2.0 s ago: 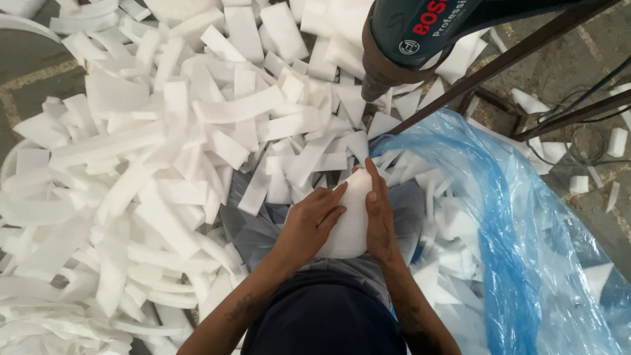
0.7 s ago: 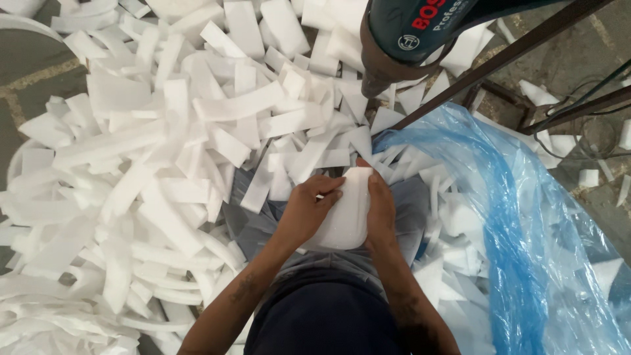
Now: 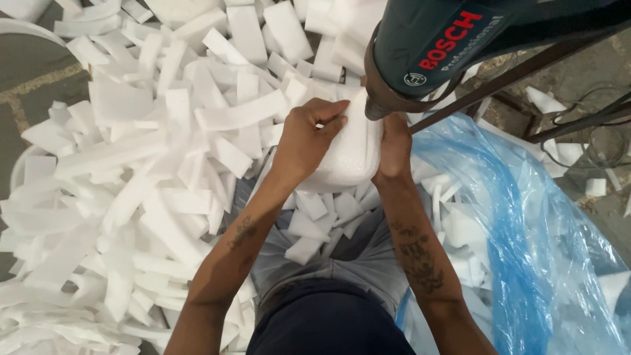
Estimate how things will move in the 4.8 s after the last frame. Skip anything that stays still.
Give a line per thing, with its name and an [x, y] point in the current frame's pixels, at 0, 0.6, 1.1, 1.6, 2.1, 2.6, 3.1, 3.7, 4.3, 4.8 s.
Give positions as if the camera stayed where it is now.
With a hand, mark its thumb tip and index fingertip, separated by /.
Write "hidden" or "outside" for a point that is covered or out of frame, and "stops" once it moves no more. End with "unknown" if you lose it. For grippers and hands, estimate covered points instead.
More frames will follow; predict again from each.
folded white foam corner piece: [350, 148] [351, 218] [331, 199] [307, 200] [348, 208] [356, 218] [358, 220] [350, 191] [356, 155] [337, 199]
left hand: [343, 122]/[346, 105] [345, 206]/[350, 188] [316, 187]/[316, 175] [294, 202]/[301, 197] [326, 217]/[332, 177] [342, 214]/[351, 184] [345, 217]/[356, 189] [340, 177]/[349, 154] [341, 152]/[351, 124] [330, 189]/[327, 166]
right hand: [384, 106]/[367, 94] [378, 185]/[373, 155] [339, 216]/[353, 181] [320, 247]/[315, 225] [368, 207]/[376, 172] [376, 211]/[384, 169] [391, 212]/[389, 168] [385, 162]/[367, 141] [387, 131]/[374, 110] [353, 184]/[356, 162]

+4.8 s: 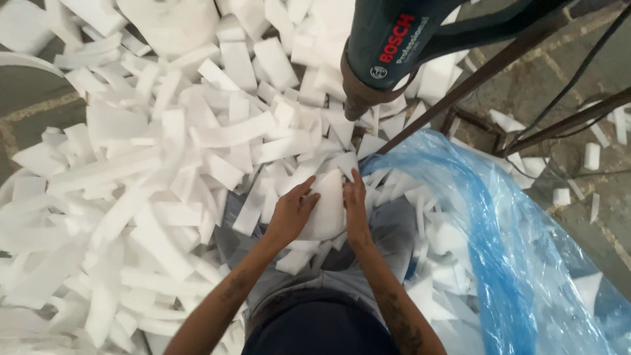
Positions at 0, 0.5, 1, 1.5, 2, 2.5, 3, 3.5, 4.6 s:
folded white foam corner piece: [324, 207] [397, 216] hidden hidden hidden hidden hidden hidden hidden
curved white foam strip: hidden hidden hidden hidden [243, 201] [272, 176] [307, 193] [333, 230] [312, 248]
white foam triangle: hidden hidden hidden hidden [329, 174] [334, 165] [344, 199] [347, 206] [339, 223]
left hand: [318, 197]/[315, 177] [248, 180]/[221, 164] [210, 189]/[204, 171] [193, 206]/[182, 191] [235, 202]/[223, 184] [301, 187]/[287, 157] [305, 219]/[304, 190] [320, 221]/[332, 213] [316, 203]/[323, 176]
right hand: [339, 193]/[341, 173] [407, 229]/[380, 220] [527, 292]/[489, 263] [319, 184]/[328, 167] [336, 172]/[342, 148] [328, 162]/[356, 149] [353, 205]/[357, 174] [345, 216]/[353, 185] [337, 229]/[347, 190]

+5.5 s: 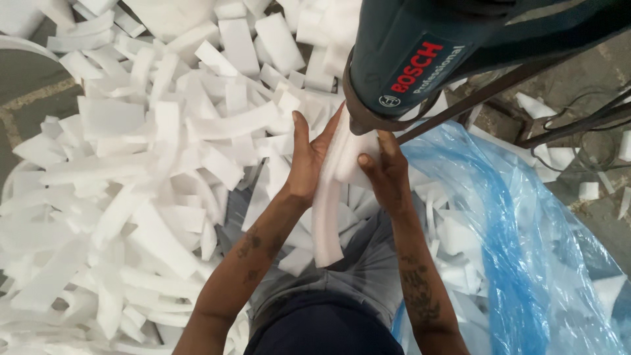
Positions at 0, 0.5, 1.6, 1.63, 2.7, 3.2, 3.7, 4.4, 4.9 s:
curved white foam strip: [326, 192] [314, 237] [259, 243] [260, 242] [310, 253] [311, 264] [319, 241] [320, 198] [310, 260]
white foam triangle: [359, 158] [349, 209] [288, 252] [289, 251] [329, 280] [331, 286] [337, 269] [337, 217] [327, 267]
white foam triangle: hidden hidden hidden hidden [341, 226] [340, 233] [346, 212] [354, 170] [345, 218]
left hand: [294, 115]/[352, 104] [328, 224]/[333, 165] [256, 197]/[275, 204] [257, 197]/[276, 204] [317, 201]/[325, 180] [322, 209]/[325, 181] [303, 184]/[334, 164] [318, 150]/[338, 115] [331, 232]/[325, 172]
right hand: [359, 156]/[372, 120] [342, 221]/[365, 180] [370, 204]/[367, 186] [370, 205]/[367, 190] [353, 232]/[356, 196] [343, 246]/[354, 202] [343, 225]/[358, 179] [350, 188]/[373, 139] [344, 232]/[362, 188]

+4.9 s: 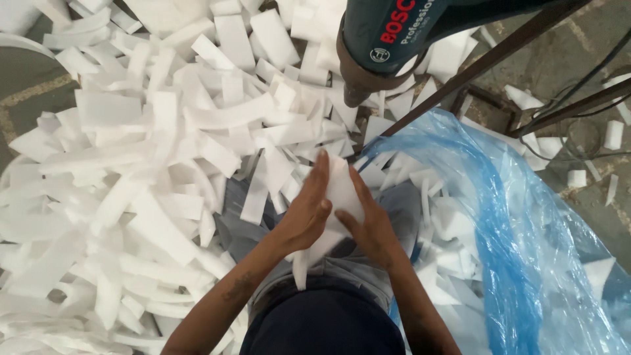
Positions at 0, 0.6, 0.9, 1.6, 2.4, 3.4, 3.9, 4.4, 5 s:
curved white foam strip: [309, 237] [340, 156] [359, 221] [353, 221] [354, 194] [335, 206] hidden hidden hidden
white foam triangle: [325, 244] [316, 154] [353, 194] [336, 224] [334, 197] [323, 199] hidden hidden hidden
white foam triangle: [342, 195] [335, 193] [318, 222] hidden hidden hidden hidden hidden hidden
left hand: [329, 203]/[322, 151] [324, 202]/[325, 201] [311, 203]/[306, 183] [332, 209]/[338, 190] [331, 172]/[334, 158] [316, 184]/[313, 168] outside/[479, 352] outside outside
right hand: [341, 211]/[358, 169] [341, 214]/[330, 215] [384, 202]/[402, 179] [366, 200]/[364, 164] [367, 157]/[347, 140] [350, 181]/[346, 161] [305, 183]/[314, 149] [300, 186]/[307, 152] [309, 173]/[304, 142]

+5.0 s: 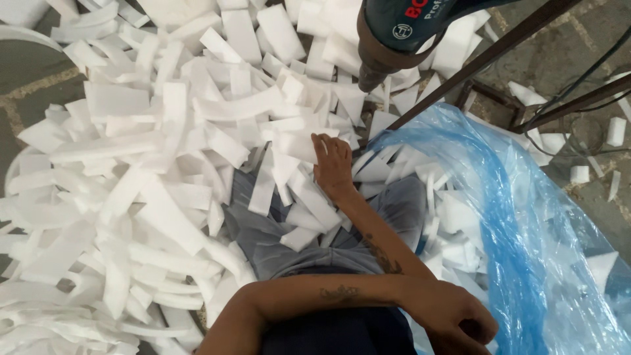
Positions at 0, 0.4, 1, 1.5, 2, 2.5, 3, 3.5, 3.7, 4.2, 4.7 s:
curved white foam strip: hidden hidden [357, 185] [365, 195] [370, 206] [364, 200] [363, 154] [360, 140] [354, 174] [349, 198] hidden
white foam triangle: hidden hidden [332, 190] [334, 194] [351, 208] [347, 203] [340, 159] [345, 145] [343, 175] [342, 196] hidden
left hand: [481, 353]/[469, 345] [461, 349]/[470, 345] [291, 182]/[308, 187] [326, 181]/[330, 164] [345, 198]/[355, 172] [340, 190]/[348, 167] [334, 139]/[339, 121] [338, 129]/[346, 106] [340, 175]/[348, 153] [303, 166]/[300, 155] [243, 149]/[215, 121]
right hand: [317, 164]/[313, 133] [318, 172]/[312, 142] [345, 220]/[342, 204] [385, 180]/[386, 153] [390, 179]/[380, 152] [386, 167]/[368, 147] [381, 118]/[358, 101] [380, 112]/[371, 90] [365, 156]/[363, 133] [368, 198]/[355, 189] [531, 181]/[554, 159]

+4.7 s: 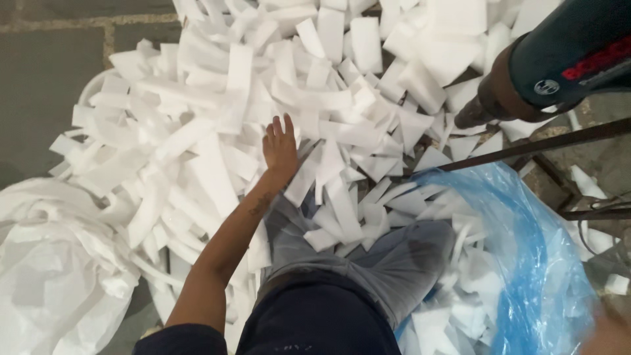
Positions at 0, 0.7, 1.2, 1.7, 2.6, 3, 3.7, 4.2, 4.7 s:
curved white foam strip: hidden [324, 141] [327, 236] [331, 252] [351, 253] [374, 218] [368, 214] [314, 215] [307, 225]
white foam triangle: hidden hidden hidden [481, 253] [386, 241] [403, 197] [400, 205] [337, 234] [328, 246]
white foam triangle: hidden hidden hidden hidden hidden hidden hidden [418, 229] [400, 225]
left hand: [300, 141]/[287, 106] [316, 130]/[312, 105] [346, 167]/[361, 178] [359, 195]/[370, 213] [387, 194]/[402, 183] [379, 132]/[427, 152] [396, 184]/[398, 150] [335, 174]/[344, 187] [321, 182]/[335, 199]
right hand: [579, 276]/[612, 264] [438, 269]/[461, 266] [434, 269]/[452, 265] [470, 259]/[484, 253] [395, 239]/[411, 211] [409, 192]/[424, 169] [389, 214]/[414, 185] [352, 248]/[340, 227] [399, 232]/[409, 221]

